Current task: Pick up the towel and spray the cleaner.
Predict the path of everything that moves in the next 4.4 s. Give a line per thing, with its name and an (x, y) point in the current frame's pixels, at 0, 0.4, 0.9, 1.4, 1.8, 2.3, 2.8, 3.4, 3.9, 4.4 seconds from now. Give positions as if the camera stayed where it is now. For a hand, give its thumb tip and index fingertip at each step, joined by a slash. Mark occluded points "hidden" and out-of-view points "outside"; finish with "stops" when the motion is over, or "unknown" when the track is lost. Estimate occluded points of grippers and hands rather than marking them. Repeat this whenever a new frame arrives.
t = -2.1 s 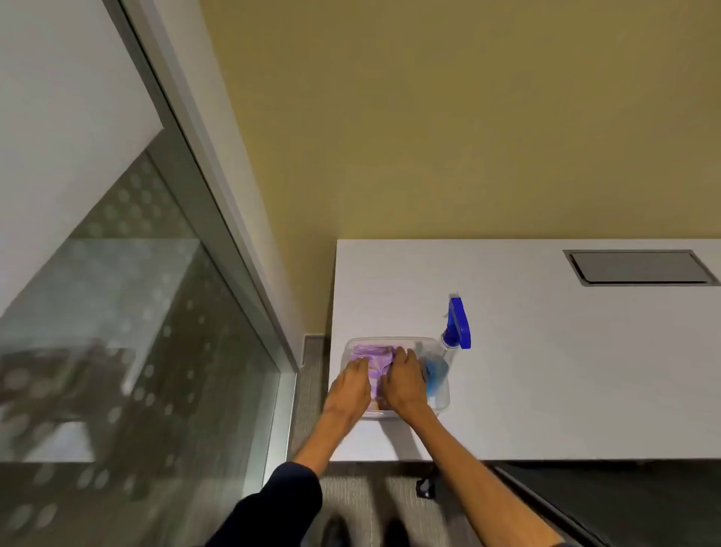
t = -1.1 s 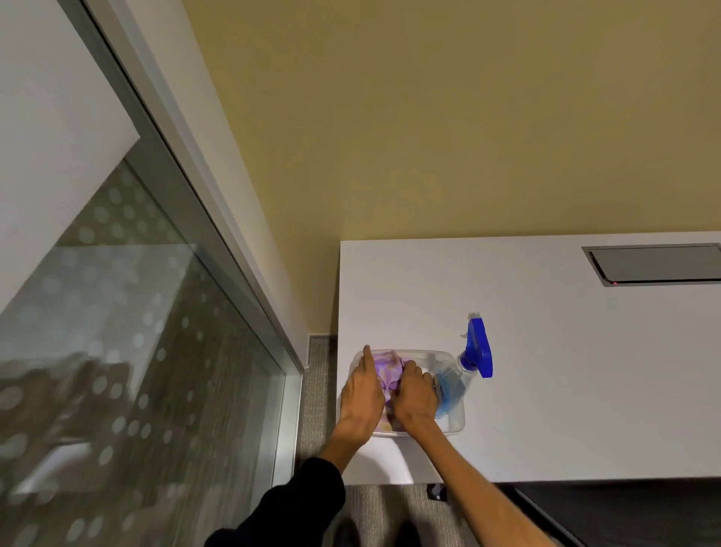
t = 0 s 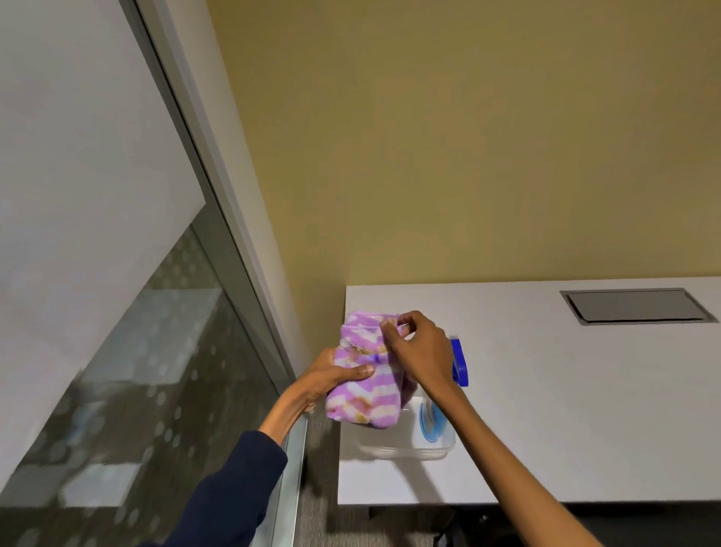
pink and white zigzag towel: (370, 370) (372, 363) (361, 350) (353, 333) (371, 320) (369, 321) (363, 320) (359, 322) (338, 340) (318, 358)
clear spray bottle with blue trigger: (443, 397) (443, 397) (443, 397) (431, 396) (417, 431) (423, 434) (426, 440) (429, 444) (433, 387) (426, 401)
left hand: (375, 368)/(371, 357) (368, 343)/(373, 351) (352, 330)/(358, 334) (342, 313)/(349, 320) (350, 297)/(370, 309) (345, 299)/(368, 310) (337, 299)/(359, 308) (332, 299)/(354, 308) (312, 318)/(331, 325) (292, 340)/(311, 344)
right hand: (389, 320)/(398, 324) (412, 317)/(412, 318) (427, 384)/(449, 348) (415, 349)/(411, 358) (398, 336)/(396, 368) (395, 334)/(397, 368) (403, 351)/(405, 386) (407, 354)/(399, 382) (444, 318)/(422, 338) (427, 345)/(418, 352)

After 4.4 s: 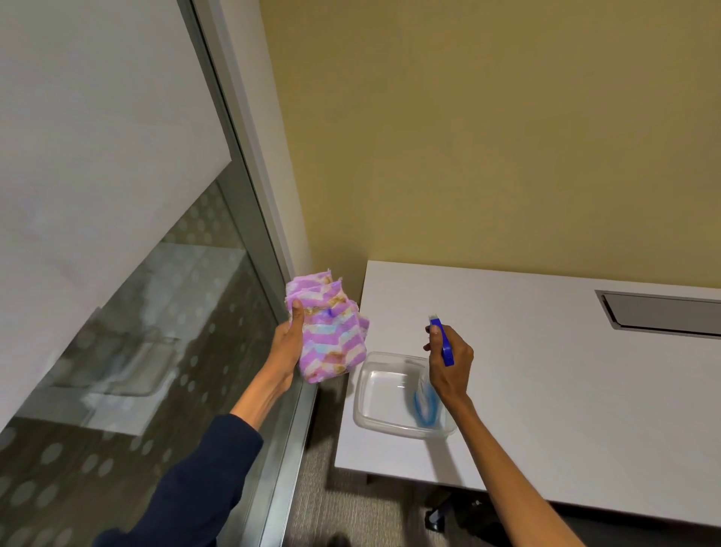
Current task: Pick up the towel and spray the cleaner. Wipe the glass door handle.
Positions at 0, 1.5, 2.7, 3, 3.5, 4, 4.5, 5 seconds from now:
pink and white zigzag towel: (328, 326) outside hidden hidden hidden hidden hidden hidden
clear spray bottle with blue trigger: (431, 382) (410, 522) hidden hidden hidden hidden hidden hidden
left hand: (303, 305)/(323, 312) outside unknown
right hand: (439, 327)/(429, 334) outside/(200, 493) unknown

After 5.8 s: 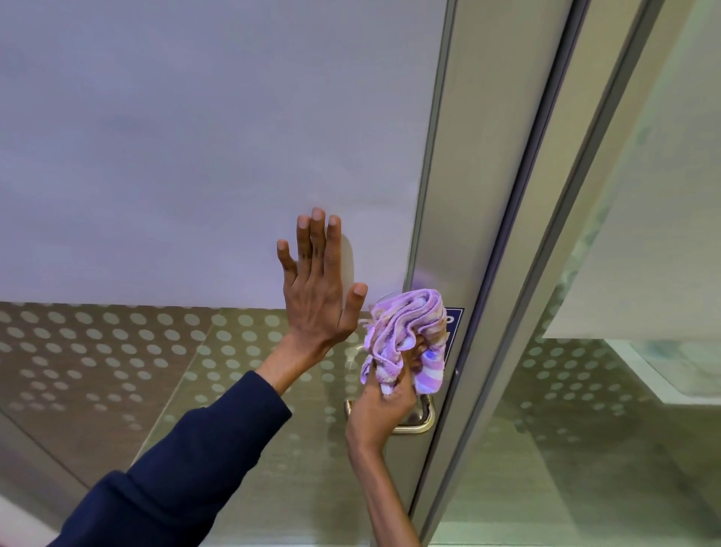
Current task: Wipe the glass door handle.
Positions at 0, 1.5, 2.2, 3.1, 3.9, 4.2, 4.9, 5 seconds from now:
pink and white zigzag towel: (406, 336) (413, 396) (401, 407) (361, 413) (368, 421) (390, 418) (410, 419) (410, 417)
left hand: (360, 269)/(327, 210) (358, 268)/(336, 210) (360, 269)/(338, 211) stops
right hand: (372, 366)/(390, 339) (416, 428)/(423, 390) (398, 437)/(403, 394) (315, 436)/(332, 403) (370, 456)/(365, 424) (387, 429)/(397, 405) (400, 425)/(432, 399) (399, 424)/(433, 399)

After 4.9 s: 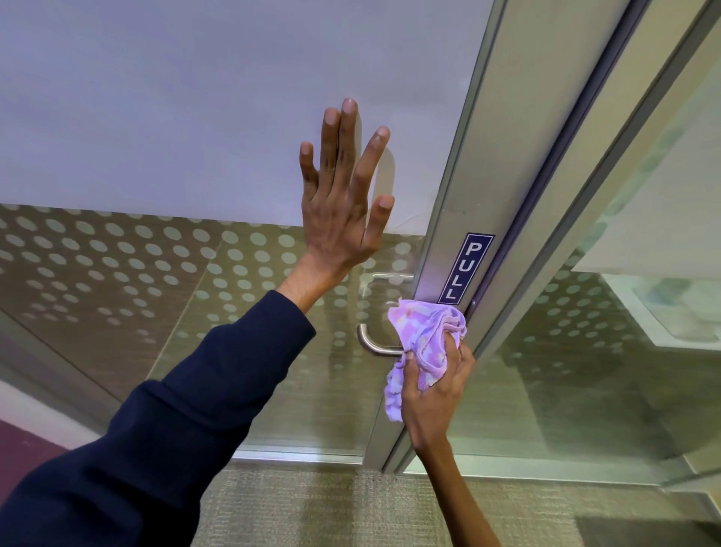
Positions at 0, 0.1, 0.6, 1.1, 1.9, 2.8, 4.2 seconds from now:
pink and white zigzag towel: (424, 344) (424, 342) (420, 344) (374, 343) (368, 355) (432, 360) (691, 506)
left hand: (388, 180)/(379, 108) (388, 180)/(379, 109) (387, 181)/(378, 111) (389, 186)/(384, 115) (391, 183)/(379, 114) (388, 188)/(382, 121) outside/(719, 481)
right hand: (414, 349)/(446, 327) (413, 348)/(448, 327) (394, 350)/(435, 339) (349, 366)/(375, 327) (378, 404)/(353, 355) (442, 377)/(433, 327) (681, 511)/outside

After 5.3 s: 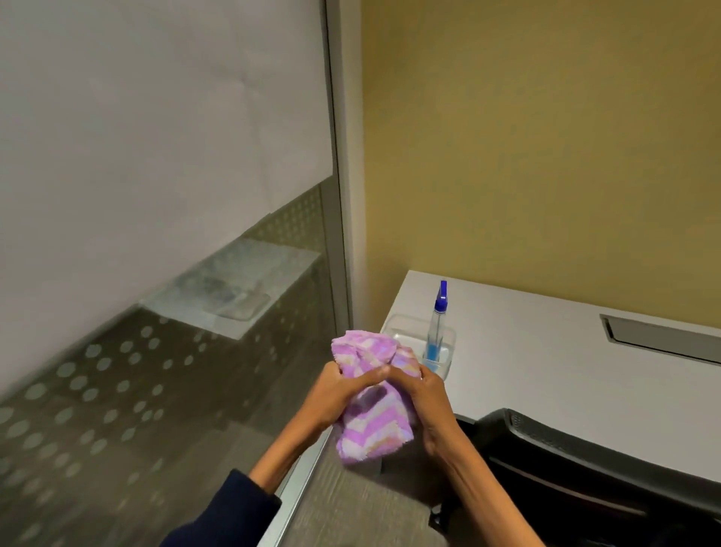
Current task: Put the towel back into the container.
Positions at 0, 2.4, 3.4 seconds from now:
pink and white zigzag towel: (373, 395) (406, 316) (409, 336)
left hand: (385, 363)/(378, 367) (400, 322)/(405, 309) (400, 351)/(410, 331)
right hand: (380, 365)/(388, 361) (400, 316)/(405, 311) (409, 345)/(422, 333)

